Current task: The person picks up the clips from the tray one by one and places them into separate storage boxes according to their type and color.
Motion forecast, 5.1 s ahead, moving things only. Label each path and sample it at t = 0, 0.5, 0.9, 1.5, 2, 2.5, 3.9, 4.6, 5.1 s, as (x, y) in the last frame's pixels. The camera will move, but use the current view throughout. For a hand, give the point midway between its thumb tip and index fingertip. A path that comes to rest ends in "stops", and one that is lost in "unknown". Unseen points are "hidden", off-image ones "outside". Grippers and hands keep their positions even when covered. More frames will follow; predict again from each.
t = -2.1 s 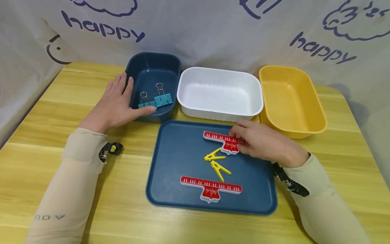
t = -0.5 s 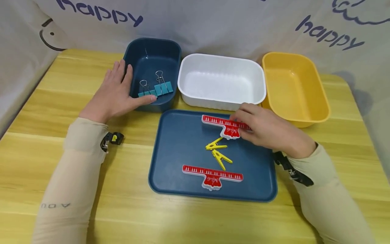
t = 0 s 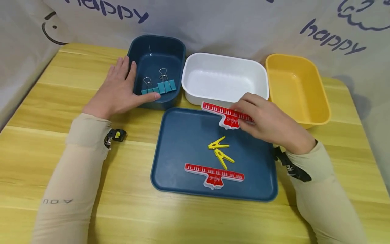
red piano-key music clip: (230, 116) (228, 104) (225, 95) (221, 87) (217, 81) (214, 81) (214, 81) (215, 86) (217, 89)
right hand: (230, 117) (230, 106) (228, 97) (223, 89) (219, 85) (214, 84) (213, 85) (215, 89) (217, 92)

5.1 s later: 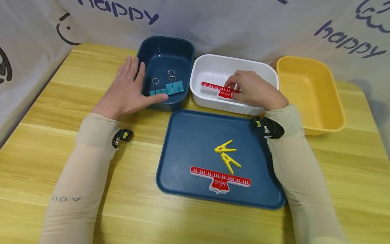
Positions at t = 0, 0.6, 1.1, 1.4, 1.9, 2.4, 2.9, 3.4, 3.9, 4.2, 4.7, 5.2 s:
right hand: (225, 94) (225, 96) (227, 97) (227, 97) (227, 97) (227, 97) (227, 96) (228, 95) (228, 93) (228, 94) (231, 96) (230, 107)

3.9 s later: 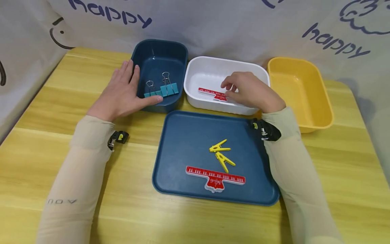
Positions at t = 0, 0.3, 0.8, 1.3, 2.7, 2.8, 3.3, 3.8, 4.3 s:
right hand: (221, 93) (221, 95) (224, 97) (224, 108) (215, 145) (214, 149) (213, 160) (210, 172) (209, 179)

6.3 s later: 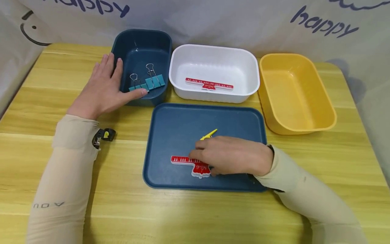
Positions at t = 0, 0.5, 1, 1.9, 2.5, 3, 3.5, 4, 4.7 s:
red piano-key music clip: (200, 165) (198, 165) (197, 167) (193, 165) (194, 166) (194, 165) (194, 166) (195, 160) (196, 155)
right hand: (201, 166) (195, 161) (195, 162) (194, 160) (194, 161) (194, 161) (194, 161) (194, 156) (195, 152)

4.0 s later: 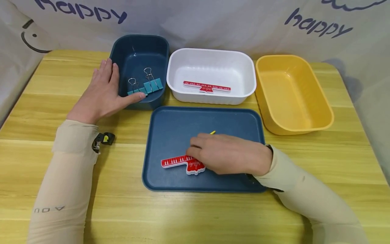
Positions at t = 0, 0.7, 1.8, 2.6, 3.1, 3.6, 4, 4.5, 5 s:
red piano-key music clip: (193, 162) (194, 157) (199, 141) (199, 125) (199, 118) (199, 111) (200, 105) (201, 100) (201, 94)
right hand: (193, 158) (194, 153) (198, 141) (198, 126) (198, 119) (198, 111) (199, 106) (200, 102) (199, 97)

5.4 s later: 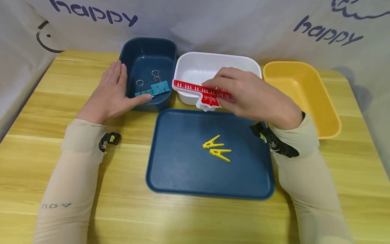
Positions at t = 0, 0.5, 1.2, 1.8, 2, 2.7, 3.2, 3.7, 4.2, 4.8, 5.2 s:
red piano-key music clip: (210, 96) (212, 92) (215, 88) (217, 85) (218, 85) (221, 83) (222, 82) stops
right hand: (209, 97) (211, 93) (213, 90) (216, 88) (216, 87) (219, 86) stops

